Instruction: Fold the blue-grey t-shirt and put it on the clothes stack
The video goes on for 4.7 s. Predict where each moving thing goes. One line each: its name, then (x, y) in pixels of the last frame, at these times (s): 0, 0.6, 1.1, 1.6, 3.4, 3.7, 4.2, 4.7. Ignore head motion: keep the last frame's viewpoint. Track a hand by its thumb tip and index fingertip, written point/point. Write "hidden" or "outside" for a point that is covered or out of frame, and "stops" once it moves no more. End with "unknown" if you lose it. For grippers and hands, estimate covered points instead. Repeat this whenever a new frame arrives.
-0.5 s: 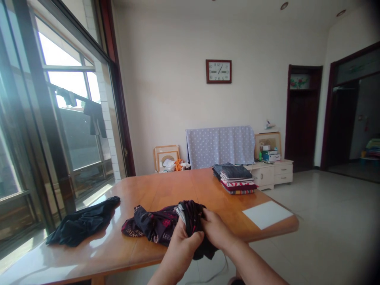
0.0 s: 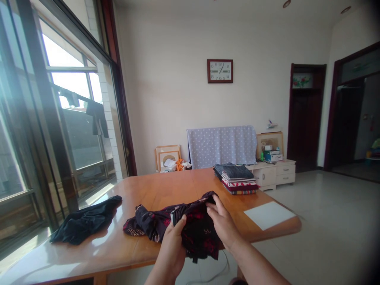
dark purple patterned shirt: (177, 226) (175, 229) (177, 228) (175, 228) (190, 229) stops
left hand: (189, 217)/(190, 214) (205, 230)/(202, 221) (189, 219)/(193, 216) (185, 215)/(193, 214) (180, 215)/(181, 213) (189, 216)/(192, 214) (181, 220)/(179, 223) (172, 215)/(171, 214)
right hand: (209, 209)/(210, 196) (204, 221)/(202, 215) (208, 216)/(208, 202) (205, 230)/(202, 228) (246, 200)/(249, 198) (209, 224)/(206, 218) (250, 202)/(250, 200) (232, 222)/(233, 219)

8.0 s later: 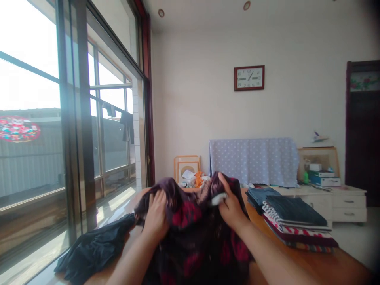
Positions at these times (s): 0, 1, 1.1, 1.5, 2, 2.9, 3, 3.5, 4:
dark purple patterned shirt: (193, 226) (185, 234) (184, 235) (187, 232) (188, 234) (190, 234) (189, 237) (196, 252) (193, 255)
left hand: (168, 188)/(167, 176) (140, 270)/(143, 265) (145, 254)/(146, 253) (126, 248)/(120, 248) (130, 255)/(121, 252) (153, 276)/(159, 273) (150, 276)/(156, 275) outside outside
right hand: (220, 201)/(222, 180) (233, 267)/(227, 255) (231, 253)/(226, 251) (249, 231)/(251, 230) (245, 235)/(250, 231) (262, 247)/(261, 238) (262, 245)/(260, 235) (286, 272)/(278, 267) (267, 267)/(269, 264)

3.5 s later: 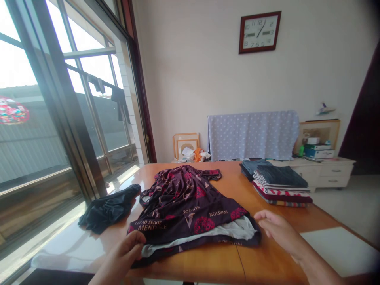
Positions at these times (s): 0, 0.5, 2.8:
dark purple patterned shirt: (189, 210) (187, 212) (194, 204)
left hand: (142, 245)/(143, 246) (159, 237)/(161, 236) unknown
right hand: (261, 220)/(256, 217) (247, 218)/(249, 216) (222, 190)/(221, 194)

